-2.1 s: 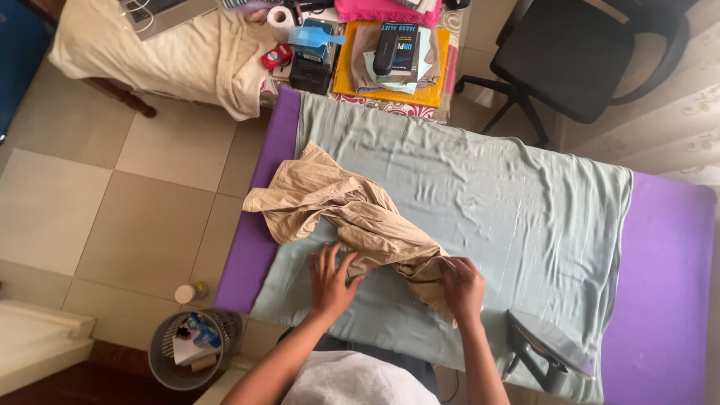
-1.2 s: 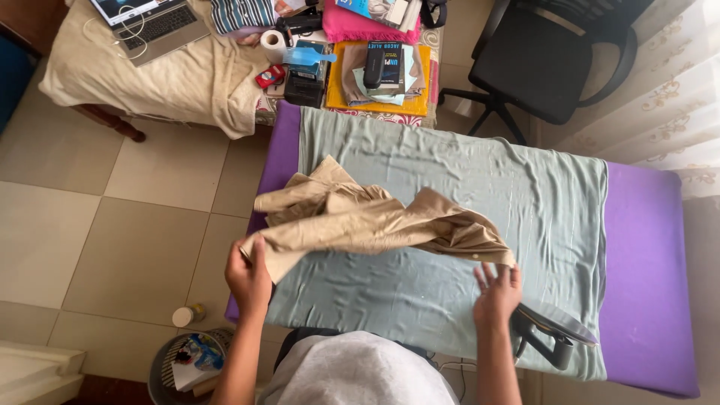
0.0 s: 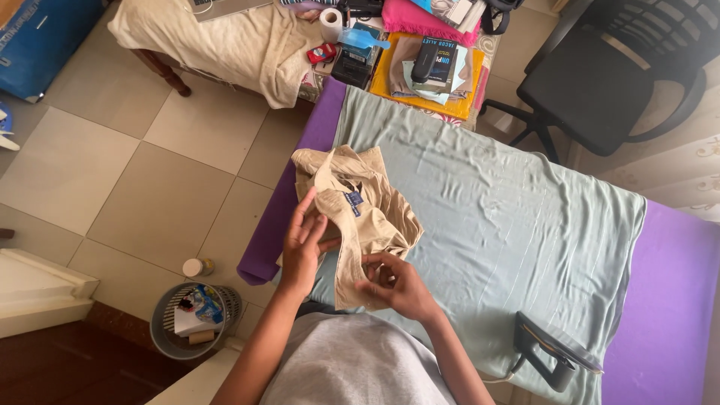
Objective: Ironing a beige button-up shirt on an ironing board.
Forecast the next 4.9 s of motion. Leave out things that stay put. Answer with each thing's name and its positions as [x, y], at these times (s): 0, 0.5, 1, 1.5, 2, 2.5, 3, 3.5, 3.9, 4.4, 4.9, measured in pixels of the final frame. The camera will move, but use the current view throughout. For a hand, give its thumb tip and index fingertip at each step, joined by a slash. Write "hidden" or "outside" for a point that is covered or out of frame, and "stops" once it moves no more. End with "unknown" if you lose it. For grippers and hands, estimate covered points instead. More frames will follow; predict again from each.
beige button-up shirt: [358, 216] [341, 210] [341, 217] [370, 230] [341, 212] [350, 217] [348, 215] [345, 215] [344, 212] [366, 219] [364, 218]
left hand: [322, 217]/[314, 189] [302, 226]/[314, 238] [284, 213]/[293, 209] [343, 217]/[352, 196] [249, 159]/[257, 156] [255, 184]/[256, 189] [258, 200]/[262, 202] [248, 206]/[258, 215] [251, 201]/[262, 210] [281, 224]/[288, 230] [274, 225]/[278, 226]
right hand: [360, 287]/[362, 265] [342, 304]/[350, 268] [420, 236]/[412, 248] [408, 243]/[401, 250] [449, 248]/[444, 233] [523, 221]/[518, 207] [376, 224]/[380, 220] [392, 226]/[386, 224] [404, 215]/[396, 213] [446, 260]/[439, 267] [411, 271]/[424, 265]

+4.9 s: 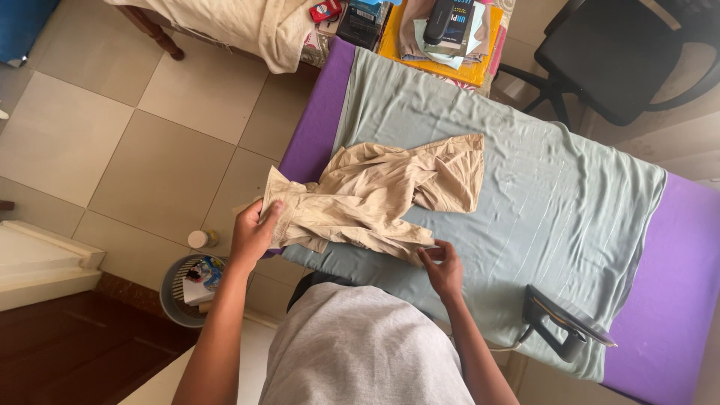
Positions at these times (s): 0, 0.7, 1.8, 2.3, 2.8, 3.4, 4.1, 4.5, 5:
beige button-up shirt: [374, 197] [380, 197] [620, 48] [428, 144] stops
left hand: [281, 205]/[285, 206] [290, 214]/[270, 217] outside [326, 180]/[323, 181] [322, 174]/[306, 167] [376, 206]/[356, 199] [340, 183]/[334, 187] [358, 197]/[354, 197] [355, 194]/[354, 198]
right hand: [420, 250]/[433, 244] [454, 230]/[453, 227] outside [461, 262]/[461, 261] [461, 248]/[472, 248] [452, 260]/[462, 258] [455, 263]/[462, 263] [463, 255]/[474, 256] [471, 230]/[478, 246]

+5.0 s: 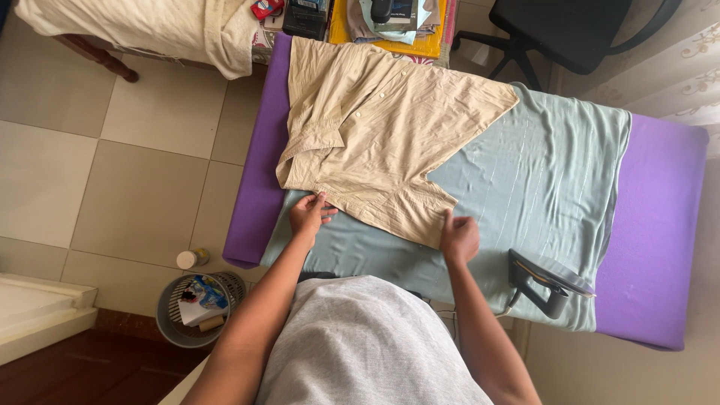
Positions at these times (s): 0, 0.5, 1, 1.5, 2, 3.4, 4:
dark grey clothes iron: [546, 282] [546, 282] [540, 254] [455, 220] [430, 220] [358, 214] [370, 224]
left hand: [325, 193]/[325, 197] [315, 188]/[311, 190] [316, 184]/[309, 189] [313, 186]/[305, 185] [311, 184]/[310, 187] [306, 183]/[304, 193] [305, 182]/[302, 192]
right hand: [445, 210]/[455, 224] [496, 282]/[522, 304] [545, 268]/[555, 273] [457, 216]/[471, 215] [431, 209]/[446, 209] [341, 209]/[360, 204] [356, 221]/[374, 215]

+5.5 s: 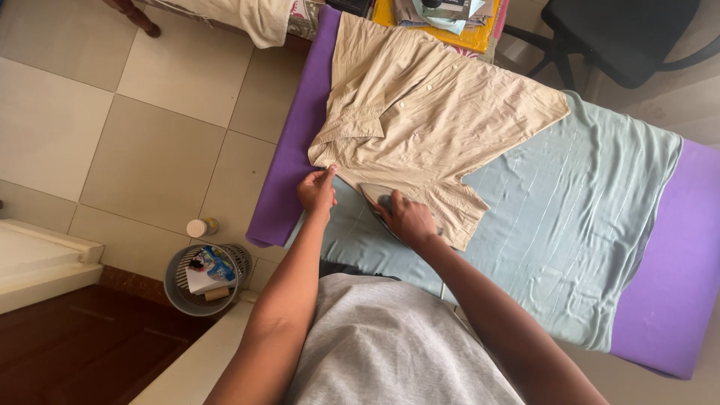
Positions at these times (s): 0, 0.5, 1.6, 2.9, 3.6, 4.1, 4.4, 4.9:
dark grey clothes iron: [396, 211] [419, 224] [468, 225] [402, 211] [389, 200] [385, 205] [383, 198] [387, 204]
right hand: [377, 207]/[394, 201] [401, 220]/[418, 213] [466, 206]/[482, 219] [378, 207]/[397, 201] [364, 196]/[383, 190] [363, 194]/[383, 189] [361, 193]/[380, 188] [361, 198]/[380, 194]

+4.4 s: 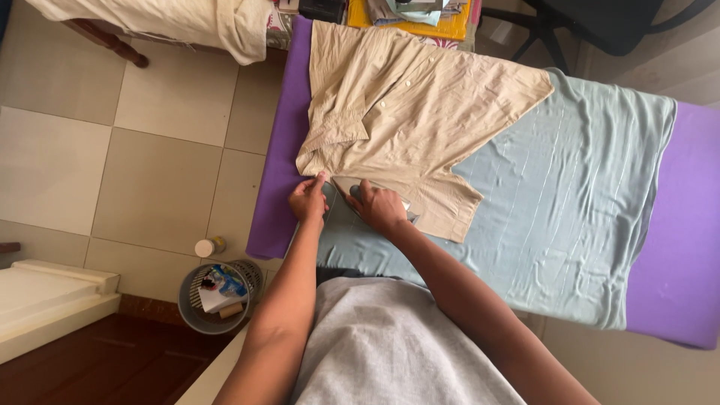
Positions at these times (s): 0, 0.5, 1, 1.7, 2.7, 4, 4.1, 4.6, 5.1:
dark grey clothes iron: [372, 201] [376, 208] [399, 220] [399, 219] [372, 204] [384, 202] [383, 199] [402, 212] [402, 203]
left hand: [323, 174]/[321, 185] [324, 174]/[321, 184] [322, 173]/[321, 183] [322, 173]/[321, 185] [321, 175]/[319, 186] [323, 171]/[309, 176] [327, 159]/[318, 157] [338, 130]/[337, 126] [336, 139]/[317, 120]
right hand: [349, 199]/[368, 192] [350, 205]/[369, 198] [380, 216]/[400, 210] [377, 218]/[394, 207] [349, 200]/[369, 194] [365, 191]/[386, 189] [364, 188]/[384, 187] [385, 205]/[405, 203] [386, 195]/[406, 194]

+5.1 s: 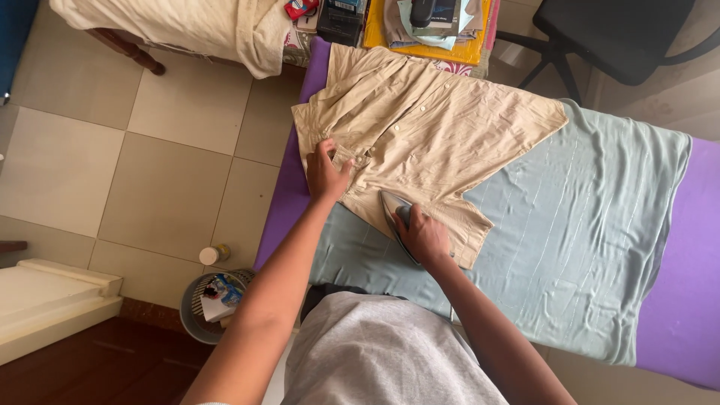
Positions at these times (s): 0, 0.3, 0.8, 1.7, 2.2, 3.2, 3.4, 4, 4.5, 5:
dark grey clothes iron: [409, 225] [405, 223] [385, 210] [388, 216] [388, 226] [408, 232] [394, 223] [436, 250] [380, 221] [426, 232]
left hand: [347, 157]/[330, 138] [336, 161]/[325, 165] [326, 161]/[317, 167] [329, 177]/[322, 179] stops
right hand: [394, 216]/[415, 216] [390, 212]/[410, 213] [366, 202]/[385, 199] [368, 211]/[386, 205] [367, 223]/[385, 215] [387, 228]/[406, 224] [372, 219]/[392, 214] [414, 250]/[434, 244] [357, 218]/[376, 213] [404, 224]/[423, 223]

